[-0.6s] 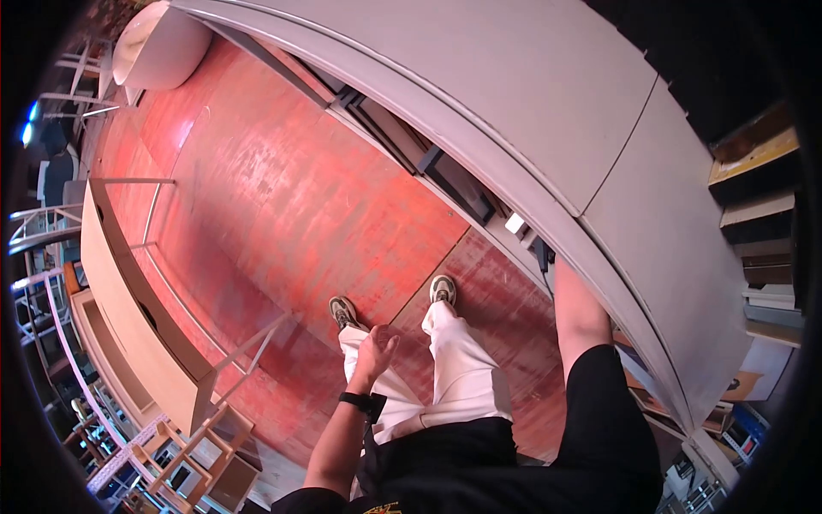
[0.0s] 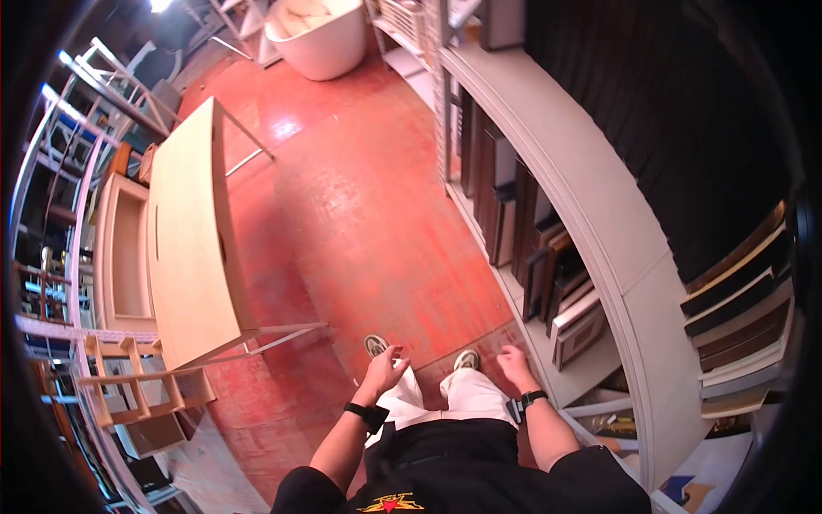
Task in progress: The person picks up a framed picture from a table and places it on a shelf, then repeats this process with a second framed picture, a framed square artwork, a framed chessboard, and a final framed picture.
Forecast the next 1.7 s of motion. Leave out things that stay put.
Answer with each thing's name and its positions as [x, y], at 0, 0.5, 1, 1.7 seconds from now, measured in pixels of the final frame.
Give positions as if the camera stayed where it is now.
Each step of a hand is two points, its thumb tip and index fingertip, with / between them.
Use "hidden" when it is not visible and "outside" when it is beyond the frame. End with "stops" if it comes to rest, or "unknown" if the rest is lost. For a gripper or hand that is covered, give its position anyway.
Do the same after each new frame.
left hand: [407, 359]/[398, 348] [287, 355]/[281, 345] [261, 296]/[257, 288] [249, 183]/[245, 185]
right hand: [498, 355]/[502, 346] [400, 298]/[407, 282] [388, 263]/[397, 250] [316, 115]/[322, 109]

